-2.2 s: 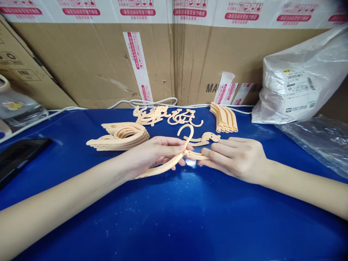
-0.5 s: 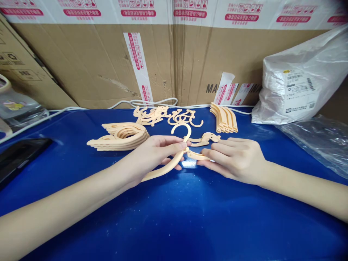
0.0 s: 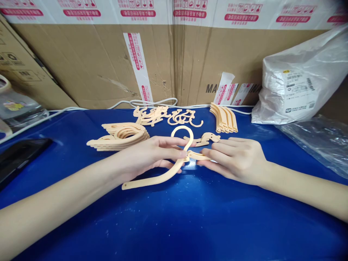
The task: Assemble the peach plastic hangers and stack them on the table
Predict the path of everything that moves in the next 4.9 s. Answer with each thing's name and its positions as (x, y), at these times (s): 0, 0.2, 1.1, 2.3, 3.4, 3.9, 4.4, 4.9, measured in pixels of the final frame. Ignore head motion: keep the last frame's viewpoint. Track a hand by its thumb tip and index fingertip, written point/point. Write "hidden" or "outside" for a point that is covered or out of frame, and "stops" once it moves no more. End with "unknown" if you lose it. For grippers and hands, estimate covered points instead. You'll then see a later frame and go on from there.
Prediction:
left hand: (193, 156)/(197, 146) (191, 151)/(192, 150) (198, 154)/(189, 155) (192, 152)/(193, 157) (191, 153)/(191, 159) (188, 148)/(193, 154) (176, 162)/(191, 146) (184, 161)/(190, 145)
right hand: (201, 162)/(208, 156) (200, 162)/(208, 156) (199, 166)/(207, 160) (199, 170)/(208, 167) (199, 168)/(205, 166) stops

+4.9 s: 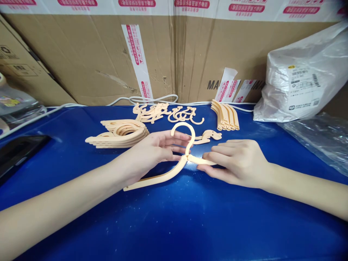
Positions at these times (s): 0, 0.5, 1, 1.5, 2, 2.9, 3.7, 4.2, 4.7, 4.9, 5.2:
peach plastic folding hanger: (186, 157) (187, 157) (187, 156) (189, 146) (189, 143) (190, 145) (202, 156) (211, 154) (207, 157) stops
left hand: (185, 159)/(192, 142) (184, 153)/(190, 142) (187, 144)/(187, 143) (186, 139)/(188, 142) (194, 155)/(192, 144) (192, 153)/(190, 162) (199, 172)/(197, 174) (196, 160)/(195, 163) (196, 156)/(194, 163) (188, 145)/(187, 148) (180, 141)/(176, 152)
right hand: (202, 166)/(207, 162) (201, 167)/(207, 163) (202, 166)/(209, 162) (204, 156)/(211, 156) (204, 152)/(206, 146) (204, 144)/(201, 133) (208, 153)/(194, 146) (211, 145)/(205, 146) (212, 148)/(204, 143) (210, 150)/(205, 149) (209, 150)/(205, 150)

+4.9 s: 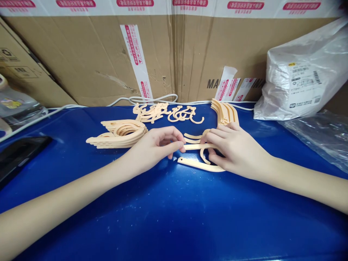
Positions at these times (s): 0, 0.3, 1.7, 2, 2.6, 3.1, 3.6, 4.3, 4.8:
peach plastic folding hanger: (206, 156) (205, 155) (217, 155) (218, 157) (214, 146) (212, 143) stops
small peach plastic hanger clip: (191, 141) (191, 141) (191, 141) (205, 137) (168, 138) (166, 152) (169, 150) (173, 151) (171, 157)
left hand: (187, 144)/(186, 148) (179, 140)/(175, 151) (214, 138)/(204, 133) (213, 134)/(207, 136) (176, 135)/(169, 142) (161, 165)/(170, 159) (170, 156)/(178, 138) (176, 154)/(169, 166) (180, 161)/(170, 164)
right hand: (209, 149)/(205, 148) (209, 149)/(205, 149) (201, 185)/(202, 182) (202, 190)/(197, 175) (199, 168)/(197, 162) (199, 164)/(197, 159) (198, 164)/(196, 160) (200, 161)/(197, 155) (199, 163)/(196, 156)

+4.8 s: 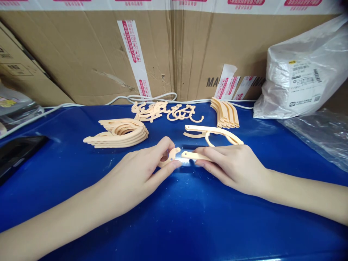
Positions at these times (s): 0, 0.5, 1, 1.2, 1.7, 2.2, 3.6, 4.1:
peach plastic folding hanger: (211, 141) (210, 144) (209, 145) (208, 146) (206, 149) (206, 148) (202, 153) (209, 157)
small peach plastic hanger clip: (170, 157) (178, 159) (176, 167) (176, 169) hidden hidden hidden hidden
left hand: (179, 161)/(169, 164) (180, 162)/(170, 173) (184, 169)/(170, 174) (185, 170)/(169, 173) (183, 170)/(168, 171) (183, 169)/(169, 170) (182, 177)/(174, 181) (171, 177)/(168, 181)
right hand: (200, 163)/(195, 155) (199, 169)/(192, 160) (199, 172)/(194, 161) (199, 173)/(194, 162) (199, 172)/(195, 167) (200, 172)/(192, 163) (202, 178)/(200, 160) (207, 141)/(203, 143)

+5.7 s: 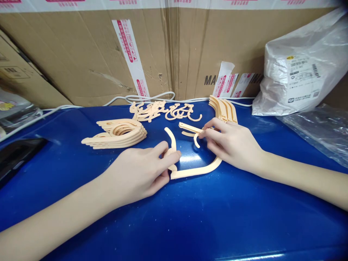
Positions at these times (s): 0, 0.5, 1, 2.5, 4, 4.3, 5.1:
peach plastic folding hanger: (207, 152) (205, 156) (203, 156) (201, 151) (182, 186) (175, 184) (160, 166)
small peach plastic hanger clip: (173, 148) (184, 161) (182, 158) (176, 156) (175, 159) (172, 156) (170, 143)
small peach plastic hanger clip: (189, 134) (189, 134) (189, 134) (189, 134) (189, 134) (189, 134) (198, 136)
left hand: (165, 165)/(174, 159) (170, 189)/(191, 175) (184, 186)/(187, 172) (171, 163)/(175, 154) (176, 166)/(172, 152) (169, 163)/(169, 156) (164, 150)/(163, 146)
right hand: (207, 139)/(202, 138) (202, 140)/(197, 140) (200, 141)/(196, 138) (199, 143)/(194, 140) (203, 204)/(185, 169) (202, 204)/(185, 169) (195, 149)/(201, 141)

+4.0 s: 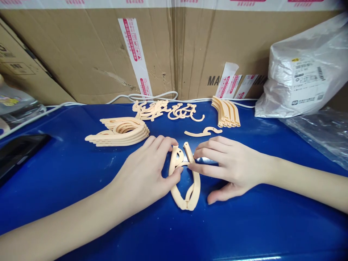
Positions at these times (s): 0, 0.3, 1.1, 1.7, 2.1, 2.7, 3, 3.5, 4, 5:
peach plastic folding hanger: (186, 185) (180, 183) (165, 165) (164, 164) (163, 164) (163, 164) (175, 169) (178, 161) (179, 156) (182, 155)
small peach plastic hanger clip: (180, 157) (177, 155) (174, 142) (178, 142) (177, 142) (177, 142) (180, 139) (179, 141) (181, 141) (185, 140)
small peach plastic hanger clip: (206, 132) (206, 132) (203, 136) (208, 150) (201, 147) (202, 145) (204, 139) (200, 151) (203, 147) (207, 148)
left hand: (180, 165)/(176, 151) (174, 162)/(174, 154) (169, 148)/(168, 145) (168, 147)/(169, 145) (169, 147)/(167, 148) (169, 147)/(169, 147) (184, 177)/(186, 157) (186, 179)/(177, 178) (184, 169)/(178, 172) (185, 165)/(187, 168)
right hand: (208, 204)/(190, 169) (206, 203)/(190, 168) (200, 149)/(205, 141) (205, 147)/(207, 150) (215, 148)/(199, 150) (205, 146)/(205, 147) (208, 144)/(205, 143) (205, 152)/(201, 152) (207, 148)/(203, 153) (203, 153)/(206, 159)

